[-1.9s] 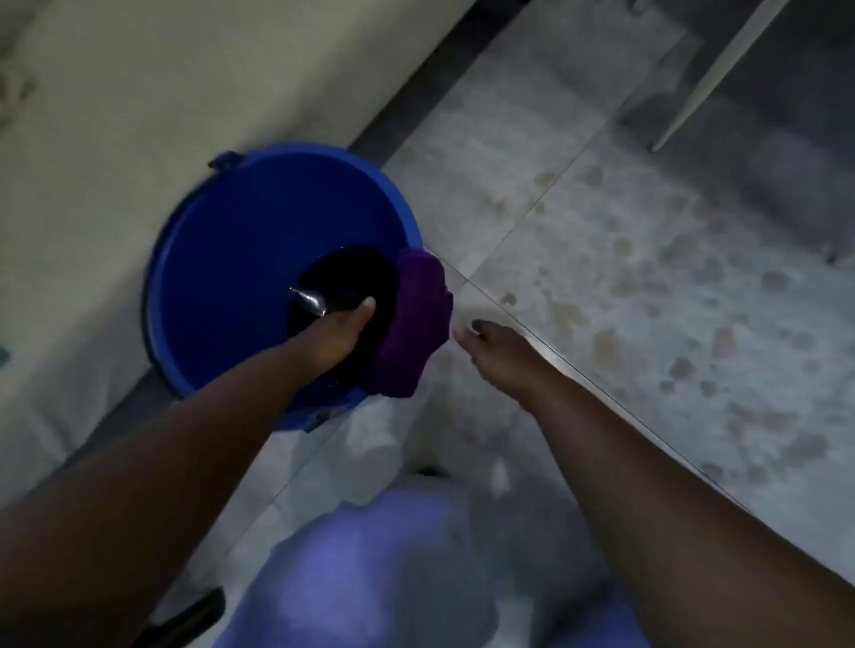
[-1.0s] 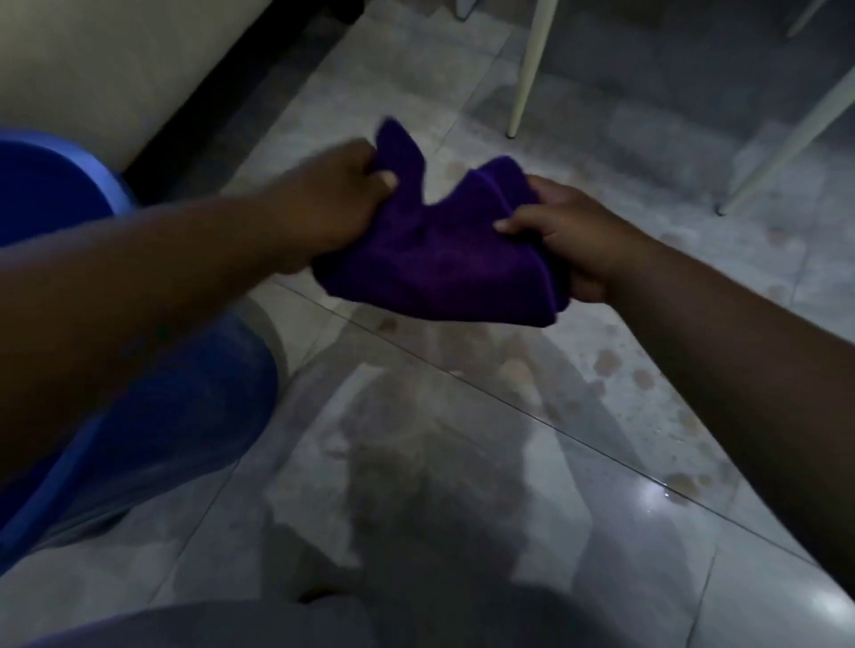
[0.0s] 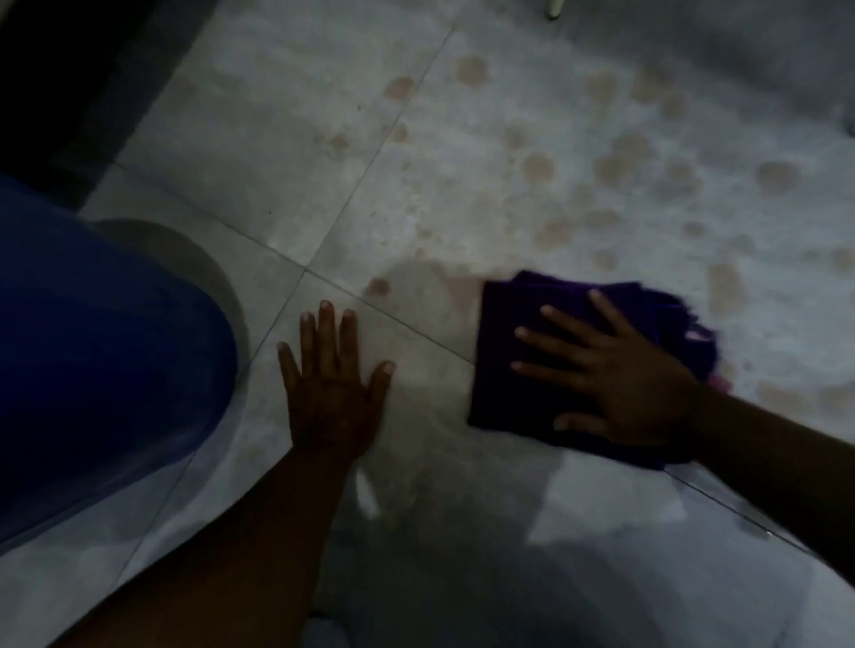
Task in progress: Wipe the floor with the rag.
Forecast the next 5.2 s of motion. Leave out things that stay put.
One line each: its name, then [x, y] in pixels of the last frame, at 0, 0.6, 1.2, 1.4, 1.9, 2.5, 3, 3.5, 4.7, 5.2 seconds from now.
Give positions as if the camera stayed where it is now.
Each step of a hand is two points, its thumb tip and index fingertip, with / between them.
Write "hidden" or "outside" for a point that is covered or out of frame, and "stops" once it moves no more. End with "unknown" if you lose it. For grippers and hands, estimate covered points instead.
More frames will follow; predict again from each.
purple cleaning rag: [588, 367] [428, 319] [737, 320] [648, 224] [375, 157] [503, 125] [713, 365] [635, 125] [687, 304] [852, 294]
left hand: [385, 360]/[344, 311] [362, 349]/[299, 314] [429, 267]/[380, 228] [429, 264]/[379, 227] [429, 267]/[378, 234] [425, 270]/[375, 230] [475, 251]/[447, 213] [545, 218]/[501, 173] stops
right hand: [549, 414]/[518, 359] [384, 371]/[360, 317] [668, 347]/[667, 282] [589, 243]/[594, 182] [337, 202]/[311, 159] [445, 142]/[463, 92] [660, 412]/[638, 340] [581, 154]/[579, 94] [623, 339]/[628, 267] [765, 293]/[806, 234]

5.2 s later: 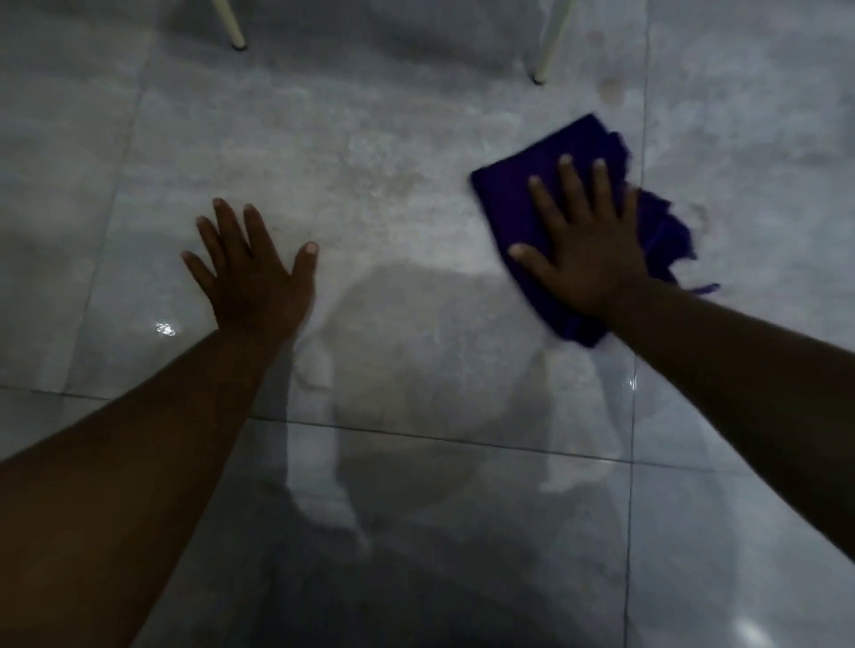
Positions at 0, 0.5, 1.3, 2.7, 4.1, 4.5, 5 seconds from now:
purple cleaning rag: [577, 227] [735, 397] [680, 261] [709, 153] [669, 426] [371, 316] [535, 304]
left hand: [306, 248]/[247, 214] [431, 311]/[394, 260] [483, 200]/[435, 154] [488, 198]/[436, 150] [194, 362]/[153, 319] [196, 359]/[155, 314] [191, 382]/[153, 333]
right hand: [514, 250]/[533, 184] [678, 437]/[664, 361] [622, 302]/[619, 233] [648, 147]/[682, 103] [645, 481]/[591, 408] [322, 367]/[316, 286] [513, 354]/[477, 283]

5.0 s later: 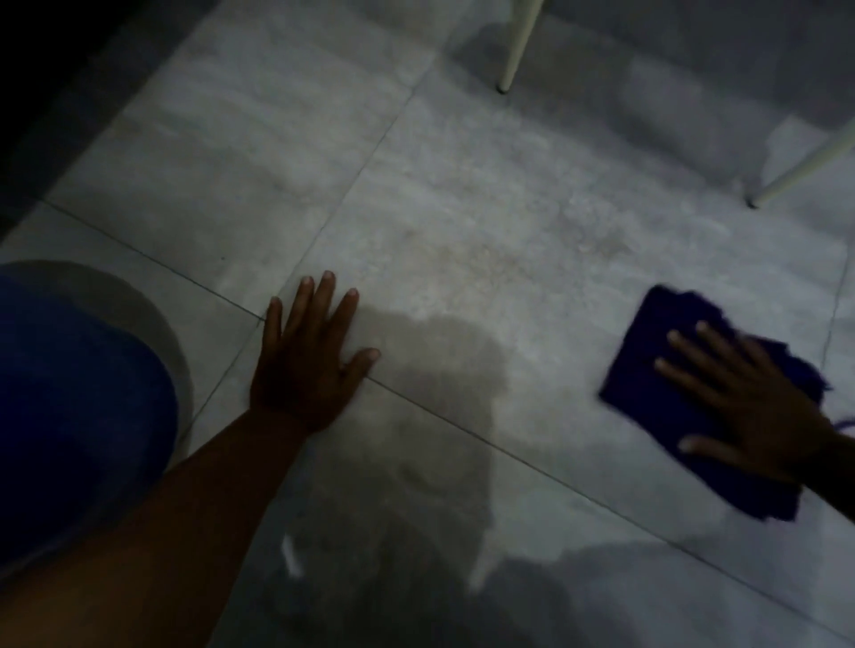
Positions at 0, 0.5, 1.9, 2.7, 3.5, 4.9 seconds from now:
purple cleaning rag: [711, 398] [471, 215] [673, 306] [574, 107] [650, 87] [649, 475]
left hand: [370, 350]/[348, 294] [365, 338]/[334, 285] [470, 275]/[449, 229] [490, 234]/[466, 186] [495, 224]/[465, 176] [611, 430]/[556, 418]
right hand: [668, 437]/[647, 358] [412, 231]/[430, 173] [620, 317]/[628, 252] [523, 123]/[528, 72] [600, 81]/[631, 45] [681, 553]/[688, 486]

